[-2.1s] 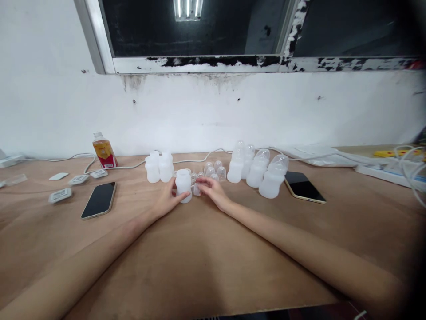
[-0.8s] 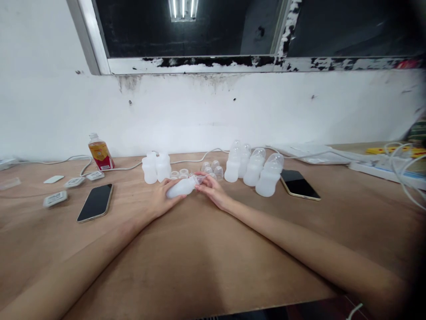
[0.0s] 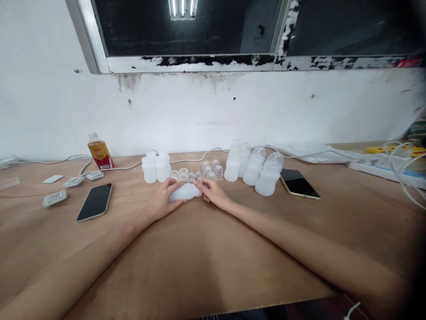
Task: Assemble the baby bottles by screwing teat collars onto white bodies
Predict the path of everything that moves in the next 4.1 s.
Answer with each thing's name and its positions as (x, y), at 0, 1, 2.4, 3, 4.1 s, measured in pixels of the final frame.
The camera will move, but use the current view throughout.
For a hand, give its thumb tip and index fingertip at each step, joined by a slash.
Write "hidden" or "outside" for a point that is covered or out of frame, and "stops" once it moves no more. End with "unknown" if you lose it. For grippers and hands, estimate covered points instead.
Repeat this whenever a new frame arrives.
white baby bottle body: (182, 192) (181, 191) (183, 191) (177, 184) (183, 189)
clear teat with collar: (198, 189) (197, 189) (196, 186) (187, 177) (197, 183)
clear dome cap: hidden hidden (212, 173) (200, 183) (201, 182)
left hand: (185, 199)/(186, 182) (185, 199)/(185, 182) (188, 200)/(184, 184) (182, 189)/(179, 181) (186, 198)/(183, 182)
right hand: (195, 184)/(197, 188) (194, 191)/(194, 184) (209, 173)/(206, 171) (205, 180)/(201, 175) (203, 181)/(200, 176)

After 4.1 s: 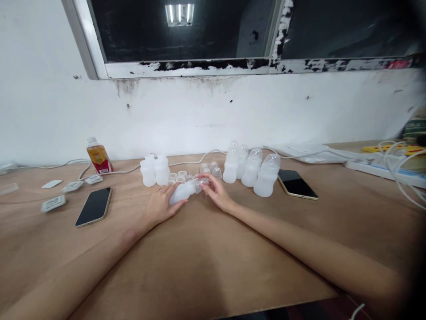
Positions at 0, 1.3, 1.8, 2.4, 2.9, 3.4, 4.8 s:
white baby bottle body: (181, 192) (233, 182) (237, 177) stops
clear teat with collar: (195, 186) (235, 162) (237, 162) stops
clear dome cap: (199, 184) (236, 156) (238, 156) stops
left hand: (185, 201)/(181, 184) (191, 203)/(194, 197) (190, 204)/(195, 201) (187, 218)/(191, 197) (187, 218)/(191, 197) (175, 195)/(177, 188) (182, 194)/(176, 186)
right hand: (201, 184)/(198, 178) (231, 169)/(235, 161) (236, 163)/(241, 157) (192, 216)/(188, 200) (192, 215)/(188, 200) (197, 184)/(199, 174) (197, 189)/(197, 183)

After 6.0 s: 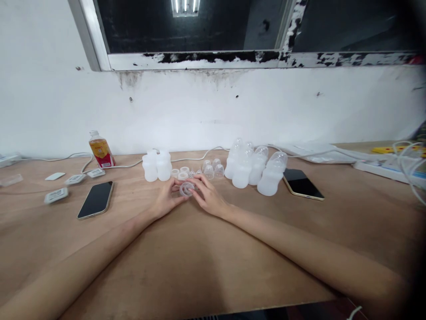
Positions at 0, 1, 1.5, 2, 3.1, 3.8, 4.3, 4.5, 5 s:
translucent screw collar ring: (186, 189) (189, 195) (189, 197) (188, 196) (187, 194) (190, 196) stops
left hand: (189, 197)/(184, 188) (187, 193)/(189, 191) (185, 194)/(185, 195) (185, 198)/(186, 195) (187, 198)/(189, 194) (186, 196)/(191, 192) (187, 195)/(190, 192) (186, 194)/(190, 191) (187, 194)/(187, 193)
right hand: (192, 191)/(185, 179) (192, 192)/(188, 189) (192, 195)/(189, 193) (192, 198)/(187, 190) (192, 200)/(187, 189) (195, 197)/(188, 189) stops

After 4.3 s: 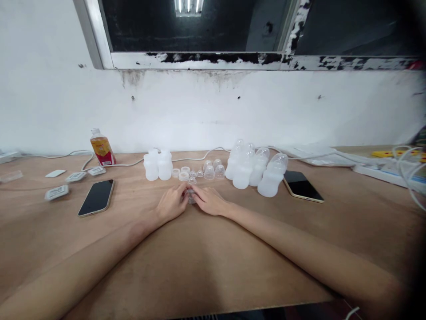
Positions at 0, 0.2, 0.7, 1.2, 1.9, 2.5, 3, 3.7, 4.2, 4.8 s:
translucent screw collar ring: (190, 196) (191, 198) (191, 198) (190, 197) (189, 197) (190, 195) (194, 185) (201, 178) (202, 174) (200, 185)
clear silicone teat: (190, 192) (191, 192) (191, 192) (190, 192) (189, 193) (190, 192) (196, 181) (204, 176) (205, 171) (206, 183)
white baby bottle body: (151, 168) (151, 168) (151, 168) (151, 168) (151, 168) (151, 168) (151, 167) (187, 189) (184, 181) (183, 188)
left hand: (187, 195)/(191, 192) (187, 194)/(191, 191) (187, 194)/(188, 193) (188, 193)/(190, 192) (186, 198)/(190, 193) (186, 192)/(188, 189) (156, 172)/(151, 164) (190, 198)/(188, 181) (187, 191)/(183, 179) (186, 193)/(186, 181)
right hand: (193, 195)/(188, 190) (194, 193)/(187, 188) (194, 194)/(187, 190) (193, 193)/(186, 190) (194, 198)/(187, 191) (192, 197)/(186, 190) (198, 180)/(195, 180) (204, 174)/(206, 172) (206, 173)/(204, 169) (203, 193)/(198, 178)

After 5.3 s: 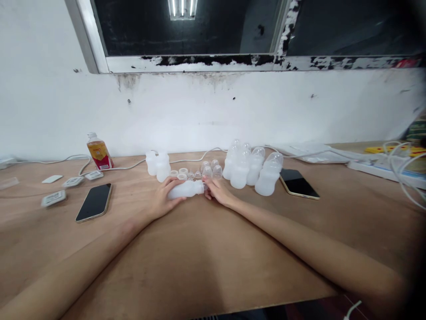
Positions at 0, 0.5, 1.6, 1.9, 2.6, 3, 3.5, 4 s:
translucent screw collar ring: (200, 188) (201, 189) (198, 188) (197, 190) (196, 191) (191, 181) (186, 177) (186, 177)
clear silicone teat: (206, 187) (206, 188) (203, 187) (203, 188) (202, 190) (196, 178) (190, 174) (191, 175)
white baby bottle body: (183, 189) (185, 191) (183, 193) (184, 194) (185, 196) (180, 187) (176, 185) (175, 185)
clear dome cap: (217, 172) (217, 172) (217, 172) (217, 172) (217, 172) (215, 171) (204, 182) (200, 179)
left hand: (185, 198)/(186, 182) (186, 199)/(187, 183) (185, 198)/(186, 183) (187, 203)/(186, 187) (189, 205)/(190, 187) (184, 193)/(181, 180) (181, 189)/(178, 179) (180, 187)/(178, 178)
right hand: (204, 178)/(199, 188) (202, 180)/(205, 198) (198, 192)/(194, 186) (196, 194)/(194, 188) (196, 199)/(194, 189) (214, 177)/(216, 162) (200, 189)/(200, 184) (206, 176)/(204, 173)

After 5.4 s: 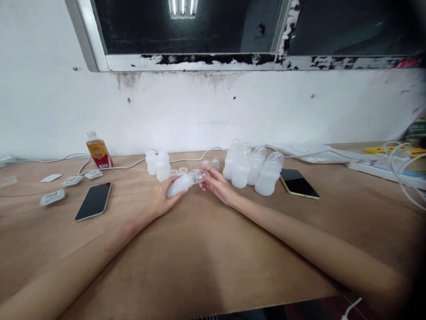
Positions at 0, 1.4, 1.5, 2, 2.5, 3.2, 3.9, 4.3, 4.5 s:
translucent screw collar ring: (190, 180) (196, 189) (196, 189) (259, 177) (254, 163) stops
clear silicone teat: (195, 177) (202, 185) (202, 185) hidden hidden (259, 155) stops
white baby bottle body: (178, 187) (180, 202) (181, 202) (253, 193) (249, 181) stops
clear dome cap: (197, 176) (202, 185) (202, 185) (260, 169) (255, 157) (259, 155) stops
left hand: (183, 191)/(180, 179) (193, 197)/(192, 192) (193, 196)/(192, 191) (195, 207)/(192, 188) (196, 207)/(192, 189) (186, 220)/(191, 193) (186, 219)/(191, 193) (184, 190)/(189, 181) (183, 186)/(187, 183)
right hand: (204, 175)/(201, 171) (199, 191)/(195, 182) (200, 191)/(195, 181) (251, 175)/(253, 169) (248, 167)/(250, 159) (192, 210)/(188, 193) (193, 211)/(189, 193) (191, 188)/(192, 181) (191, 181)/(192, 179)

